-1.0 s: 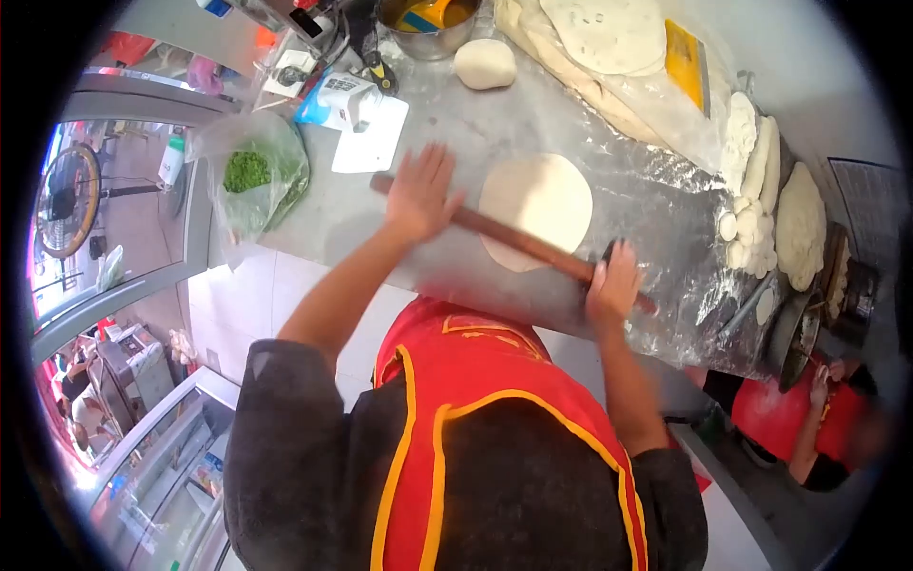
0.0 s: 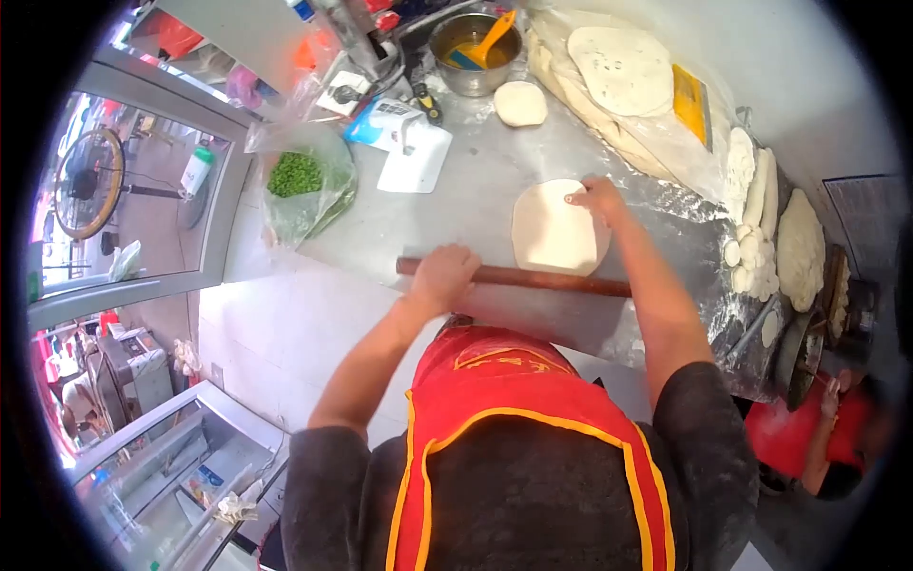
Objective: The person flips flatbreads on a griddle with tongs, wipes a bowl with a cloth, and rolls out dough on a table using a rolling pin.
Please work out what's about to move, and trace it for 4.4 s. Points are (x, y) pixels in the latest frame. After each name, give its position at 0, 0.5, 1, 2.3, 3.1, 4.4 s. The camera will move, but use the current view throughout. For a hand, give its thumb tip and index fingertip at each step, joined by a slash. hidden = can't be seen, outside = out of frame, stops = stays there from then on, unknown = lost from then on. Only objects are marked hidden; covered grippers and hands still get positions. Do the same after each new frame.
long wooden rolling pin: (539, 280) (536, 282) (586, 220) (516, 218) (551, 198) (522, 201)
flat round dough sheet: (561, 228) (552, 242) (585, 246) (576, 256) (710, 282) (607, 263)
left hand: (470, 281)/(470, 268) (468, 289)/(473, 272) (536, 178)/(530, 140) (430, 262)/(418, 248) (678, 264)/(683, 261) (463, 224)/(458, 206)
right hand: (561, 199)/(571, 190) (577, 222)/(587, 221) (660, 231)/(679, 214) (616, 237)/(636, 217) (728, 302)/(731, 292) (552, 281)/(571, 249)

